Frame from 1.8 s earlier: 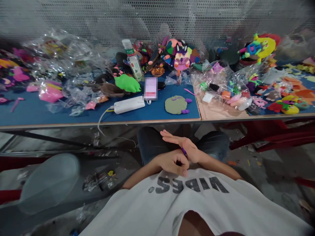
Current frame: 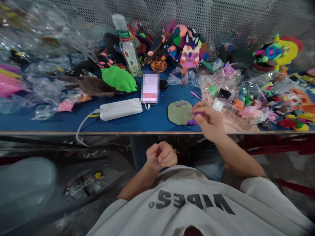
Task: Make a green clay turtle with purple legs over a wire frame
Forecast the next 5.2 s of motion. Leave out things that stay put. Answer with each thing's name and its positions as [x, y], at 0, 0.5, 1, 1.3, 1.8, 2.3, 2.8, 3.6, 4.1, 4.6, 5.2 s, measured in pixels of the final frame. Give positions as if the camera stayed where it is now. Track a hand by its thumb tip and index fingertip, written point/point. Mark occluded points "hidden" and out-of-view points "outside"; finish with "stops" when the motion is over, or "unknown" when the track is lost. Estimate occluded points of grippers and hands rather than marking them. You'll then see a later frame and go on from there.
purple clay lump: [163, 162] [159, 157] [159, 154] [158, 154] [165, 145] [181, 165] [174, 167] [173, 174] [175, 178] hidden hidden
purple clay leg: [198, 115] [176, 98] stops
purple clay leg: hidden hidden hidden hidden hidden hidden [200, 152] hidden hidden hidden [196, 182]
left hand: [155, 143]/[158, 159] [156, 150]/[160, 163] [158, 147]/[160, 160] [157, 144]/[159, 159] [166, 148]/[167, 135] [192, 167]/[186, 170] [185, 165]/[186, 159] [175, 159]/[177, 173] [181, 174]/[174, 180] [185, 173]/[175, 181] [191, 189]/[181, 194]
right hand: [194, 116]/[190, 114] [172, 94]/[178, 96] [158, 63]/[160, 47] [155, 89]/[156, 71] [165, 132]/[163, 126] [185, 168]/[181, 162] [203, 152]/[199, 150] [186, 158]/[169, 152] [188, 161]/[170, 150] [193, 181]/[179, 163] [205, 200]/[192, 170]

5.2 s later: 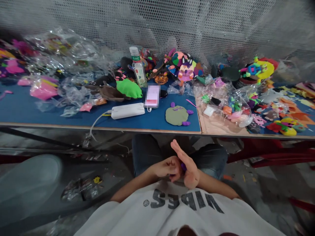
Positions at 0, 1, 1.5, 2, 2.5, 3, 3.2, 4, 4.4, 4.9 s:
purple clay lump: hidden [134, 155] [125, 156] [130, 153] [150, 143] [171, 159] [155, 146] [159, 159] [155, 162] [152, 160]
purple clay leg: [183, 167] [166, 113] [163, 115] stops
thin purple clay tail: hidden hidden hidden hidden hidden hidden [204, 134] hidden hidden [168, 137]
left hand: [177, 170]/[172, 182] [131, 148]/[137, 160] [122, 148]/[128, 159] [130, 146]/[132, 155] [152, 143]/[155, 137] [172, 151]/[172, 154] [155, 143]/[159, 143] [155, 151]/[159, 163] [153, 156]/[154, 168] [147, 159]/[152, 168]
right hand: [188, 179]/[178, 153] [163, 113]/[165, 113] [161, 99]/[163, 94] [150, 101]/[142, 101] [157, 155]/[149, 146] [187, 148]/[184, 149] [209, 134]/[209, 131] [170, 155]/[165, 150] [173, 156]/[161, 147] [169, 139]/[167, 135]

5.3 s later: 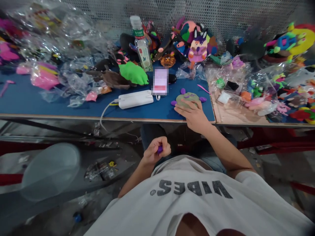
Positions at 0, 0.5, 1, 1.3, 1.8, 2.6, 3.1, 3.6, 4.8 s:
purple clay lump: [159, 149] [162, 148] [177, 138] [183, 144] [178, 140] [185, 151] [178, 149] [170, 160] [193, 174]
thin purple clay tail: [180, 121] [180, 114] stops
purple clay head: hidden hidden hidden hidden [232, 127] [207, 151] [188, 148] hidden hidden
left hand: [156, 147]/[163, 151] [160, 146]/[165, 150] [177, 140]/[178, 131] [189, 147]/[188, 141] [180, 140]/[181, 140] [186, 142]/[186, 146] [174, 144]/[180, 152] [158, 149]/[171, 167] [201, 191]/[189, 182]
right hand: [188, 115]/[174, 109] [183, 121]/[180, 112] [180, 143]/[175, 134] [187, 145]/[180, 139] [231, 129]/[229, 122] [211, 145]/[204, 141] [189, 153]/[183, 144] [186, 150]/[172, 144] [205, 161]/[180, 154]

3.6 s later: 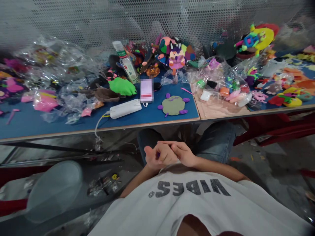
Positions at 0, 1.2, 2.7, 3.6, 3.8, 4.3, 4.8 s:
purple clay lump: [157, 156] [179, 165] hidden [165, 136] [171, 140] [174, 143] [160, 110]
left hand: [144, 146]/[160, 162] [185, 178]/[177, 175] [160, 139]/[162, 148] [166, 139]/[168, 134] [172, 139]/[177, 138] [183, 144]/[180, 147] [170, 110]/[169, 113]
right hand: [172, 145]/[160, 142] [184, 150]/[162, 147] [177, 96]/[171, 93] [163, 96]/[170, 102] [175, 142]/[172, 142] [181, 144]/[179, 145] [186, 64]/[190, 73]

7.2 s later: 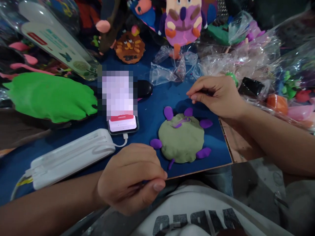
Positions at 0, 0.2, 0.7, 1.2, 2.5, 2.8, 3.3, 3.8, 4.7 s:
purple clay lump: hidden hidden [146, 180] [165, 167] [155, 156] [151, 155] [145, 152] [144, 152] [156, 157]
left hand: [165, 182]/[166, 182] [165, 181]/[166, 180] [165, 180]/[167, 179] [176, 191]/[186, 166] [158, 150]/[160, 156] [157, 151]/[160, 156] [159, 151]/[160, 156] [158, 150]/[161, 154] [180, 163]/[169, 161]
right hand: [189, 97]/[189, 96] [187, 103]/[190, 100] [186, 103]/[186, 109] [184, 168]/[176, 161] [208, 86]/[200, 80] [204, 96]/[203, 97] [193, 112]/[194, 108] [197, 103]/[189, 104] unknown

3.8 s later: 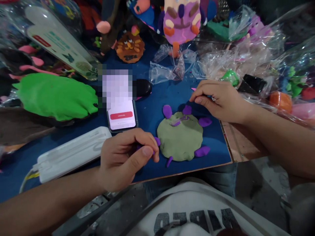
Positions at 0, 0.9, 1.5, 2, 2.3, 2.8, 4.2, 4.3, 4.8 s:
purple clay lump: [139, 148] [152, 154] [137, 144] hidden hidden hidden [142, 133] [156, 127] hidden
left hand: [153, 146]/[157, 151] [176, 160]/[165, 159] [153, 141]/[152, 140] [139, 139]/[147, 157] [142, 138]/[146, 156] [145, 139]/[144, 155] [169, 124]/[168, 127] [184, 121]/[175, 121] [193, 111]/[179, 109]

